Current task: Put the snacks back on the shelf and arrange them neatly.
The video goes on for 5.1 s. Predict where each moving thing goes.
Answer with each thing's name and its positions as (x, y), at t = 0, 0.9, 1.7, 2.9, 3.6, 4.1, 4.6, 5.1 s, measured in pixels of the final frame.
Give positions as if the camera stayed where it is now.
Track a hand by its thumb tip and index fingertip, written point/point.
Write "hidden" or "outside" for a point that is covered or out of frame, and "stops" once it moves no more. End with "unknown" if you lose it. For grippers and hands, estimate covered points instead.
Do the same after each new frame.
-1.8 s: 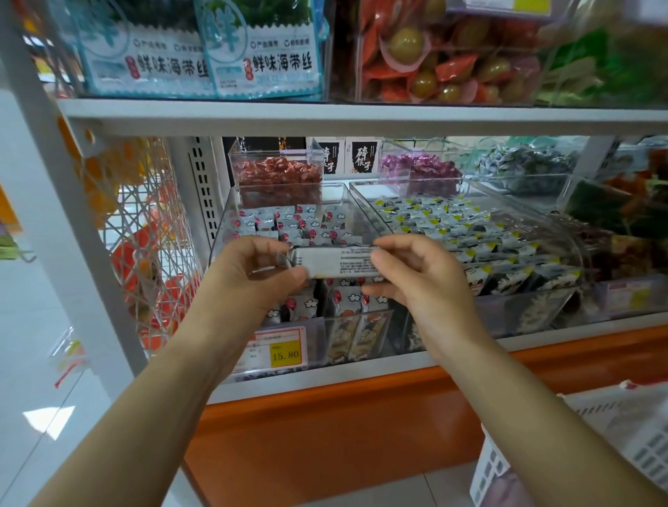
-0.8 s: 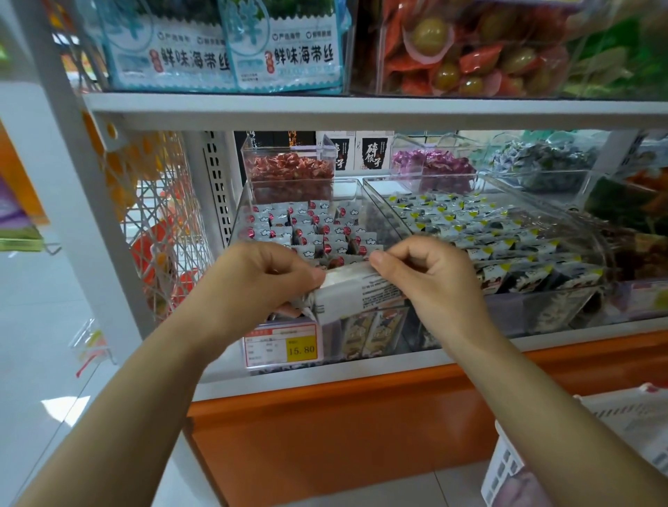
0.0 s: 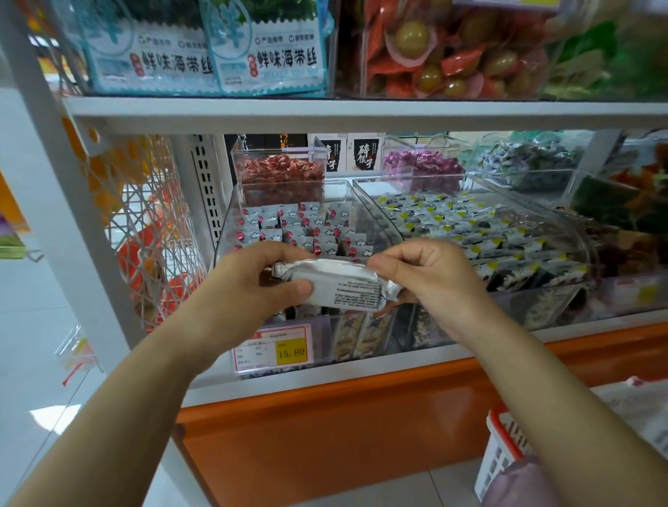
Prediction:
white and yellow cartoon snack bar: (336, 284) (298, 189) hidden hidden hidden hidden hidden hidden
white and yellow cartoon snack bar: hidden hidden hidden (337, 246) (354, 240) (346, 244) (342, 262) (352, 274)
left hand: (310, 281)/(320, 262) (275, 249)/(247, 219) (278, 254)/(261, 242) (277, 241)/(292, 263) (309, 253)/(315, 275) (297, 260)/(304, 258) (305, 266)/(309, 240) (312, 267)/(318, 266)
right hand: (368, 259)/(366, 269) (300, 184)/(313, 170) (272, 198)/(267, 197) (385, 234)/(376, 232) (410, 225)/(400, 234) (396, 244)/(393, 237) (371, 245)/(360, 237) (372, 240)/(369, 256)

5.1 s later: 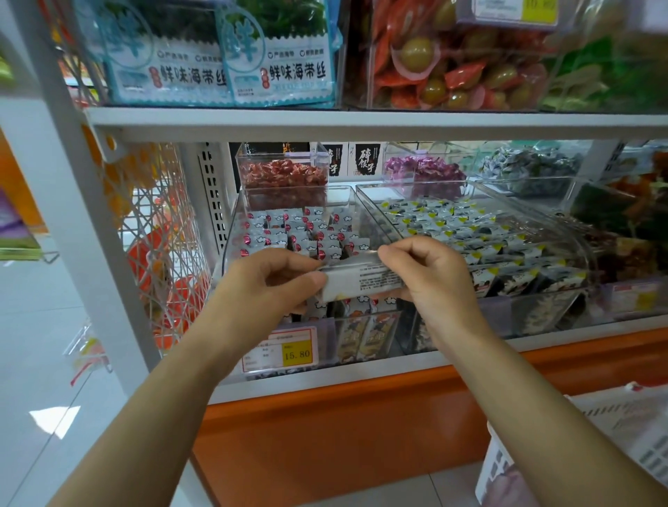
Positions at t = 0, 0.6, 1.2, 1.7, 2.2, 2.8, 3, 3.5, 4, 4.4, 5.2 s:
white and yellow cartoon snack bar: (357, 278) (350, 275) (334, 277) (322, 274) (313, 266) (313, 251) (324, 251) (280, 194) hidden hidden hidden
left hand: (319, 272)/(324, 270) (309, 264)/(318, 261) (301, 270)/(313, 238) (288, 261)/(302, 234) (280, 256)/(290, 227) (278, 249)/(287, 249) (287, 235)/(291, 239) (281, 249)/(255, 218) (280, 252)/(265, 232) (283, 252)/(272, 242) (289, 244)/(268, 208)
right hand: (377, 245)/(374, 261) (375, 250)/(373, 265) (365, 264)/(361, 272) (360, 276)/(357, 267) (363, 269)/(363, 279) (360, 255)/(363, 246) (338, 250)/(351, 228) (286, 189)/(289, 175) (276, 219)/(271, 225) (276, 209)/(273, 208) (371, 224)/(369, 229)

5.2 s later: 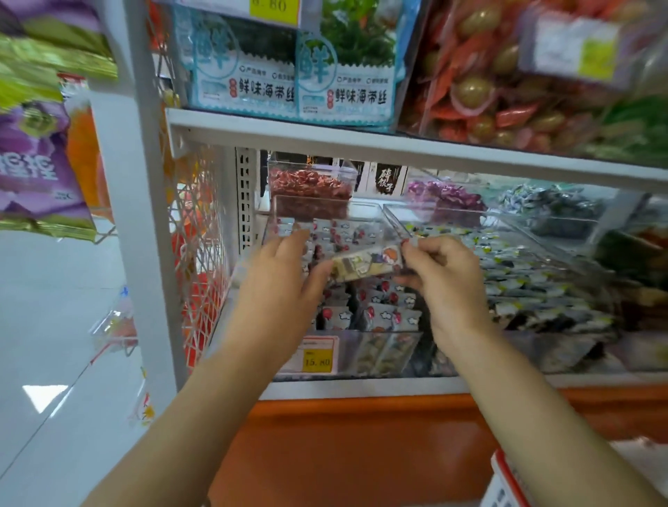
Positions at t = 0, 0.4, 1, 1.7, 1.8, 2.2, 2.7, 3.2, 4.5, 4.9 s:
white and yellow cartoon snack bar: (365, 262) (381, 276) (381, 272) (388, 288) (391, 293) (384, 308) (382, 305) (375, 272) (318, 200) hidden
left hand: (327, 254)/(310, 217) (326, 258)/(338, 272) (331, 284)/(345, 253) (357, 284)/(361, 259) (362, 288)/(365, 257) (364, 284)/(363, 294) (364, 285)/(362, 308) (348, 263)/(347, 264) (341, 244)/(312, 230) (337, 253)/(311, 228)
right hand: (405, 245)/(403, 249) (427, 267)/(419, 271) (429, 277)/(425, 259) (413, 275)/(406, 275) (413, 274)/(410, 283) (401, 277)/(397, 288) (404, 276)/(397, 290) (393, 277)/(395, 258) (319, 187)/(326, 185) (309, 217)/(298, 217)

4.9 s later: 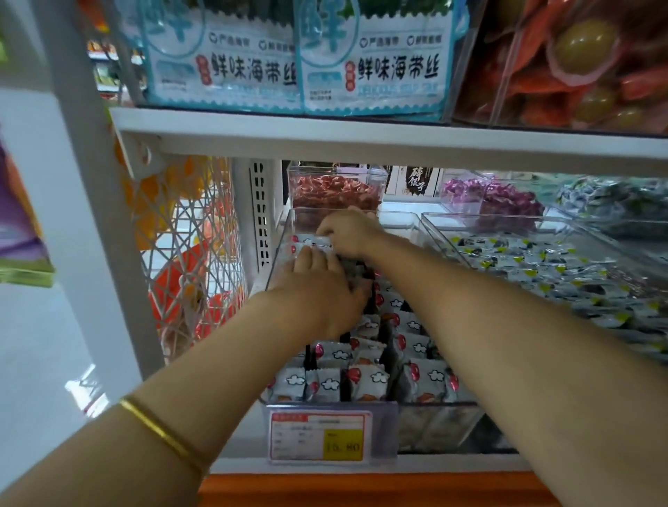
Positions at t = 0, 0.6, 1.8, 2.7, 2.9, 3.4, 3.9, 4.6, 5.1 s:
white and yellow cartoon snack bar: (367, 383) (367, 383) (428, 349) (452, 374) (455, 393) (467, 424) (450, 428) (407, 353) (358, 394)
left hand: (365, 281)/(333, 247) (360, 348)/(339, 289) (348, 335)/(369, 364) (386, 391)/(398, 352) (406, 403)/(408, 352) (431, 411)/(411, 395) (408, 388)/(399, 408) (364, 416)/(338, 308) (354, 433)/(338, 323)
right hand: (331, 232)/(318, 232) (394, 301)/(374, 287) (512, 373)/(510, 352) (511, 364)/(501, 347) (496, 373)/(485, 348) (489, 368)/(494, 396) (477, 368)/(478, 397) (415, 318)/(431, 280) (368, 361)/(344, 359)

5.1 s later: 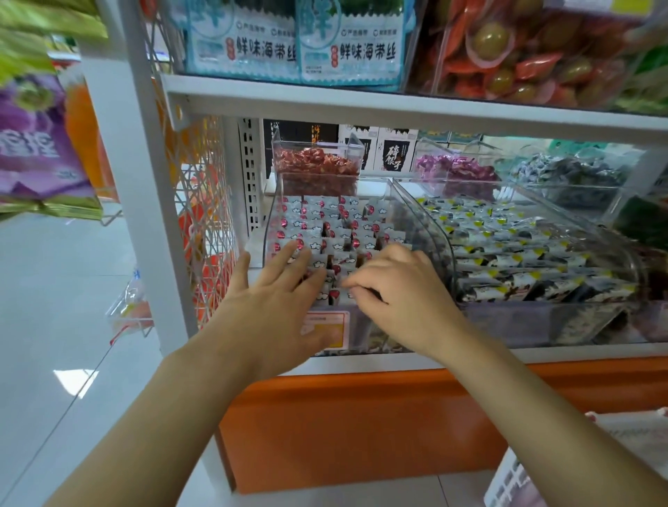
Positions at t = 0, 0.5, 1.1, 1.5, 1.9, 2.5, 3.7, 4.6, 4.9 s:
white and yellow cartoon snack bar: hidden (343, 273) (404, 239) (394, 243) (393, 247) (398, 269) (401, 239) (348, 277) (348, 277)
left hand: (340, 321)/(326, 253) (344, 305)/(322, 245) (364, 254)/(355, 222) (336, 240)/(342, 247) (340, 247)/(345, 236) (375, 269)/(381, 236) (350, 274)/(344, 259) (324, 267)/(327, 260) (319, 255)/(324, 242)
right hand: (349, 275)/(331, 278) (332, 262)/(336, 258) (450, 216)/(444, 223) (435, 258)/(428, 237) (436, 257)/(435, 244) (415, 247)/(417, 253) (403, 222)/(418, 210) (356, 232)/(344, 229) (343, 226)/(351, 230)

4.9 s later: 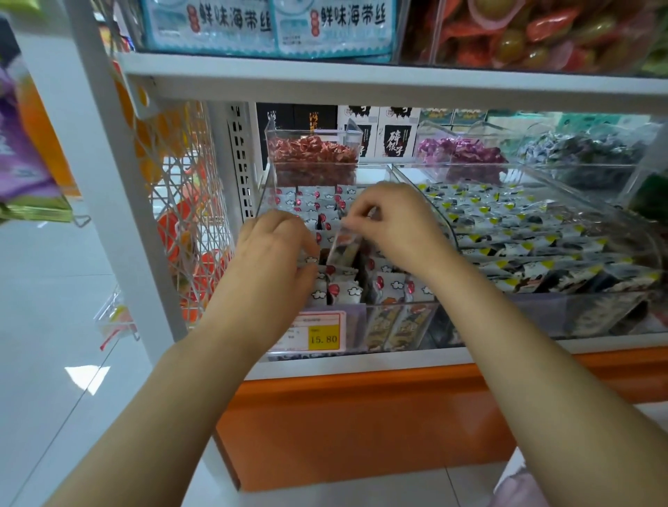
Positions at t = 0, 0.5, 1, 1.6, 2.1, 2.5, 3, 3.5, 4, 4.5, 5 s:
white and yellow cartoon snack bar: (343, 247) (378, 242) (389, 246) (418, 238) (406, 241) (400, 252) (407, 281) (406, 272) (410, 221) (341, 254) (335, 257)
left hand: (311, 251)/(316, 237) (345, 241)/(339, 218) (352, 247)/(333, 224) (352, 251)/(361, 226) (358, 258)/(363, 217) (366, 251)/(367, 211) (378, 259)/(366, 266) (387, 281)/(379, 253) (356, 261)/(333, 207) (345, 274)/(320, 230) (336, 274)/(316, 234)
right hand: (337, 218)/(346, 223) (427, 228)/(423, 215) (438, 221)/(436, 241) (483, 205)/(465, 231) (463, 216)/(445, 225) (425, 240)/(417, 227) (420, 239)/(421, 261) (427, 236)/(421, 260) (421, 213)/(431, 193) (328, 244)/(331, 242) (334, 215)/(324, 215)

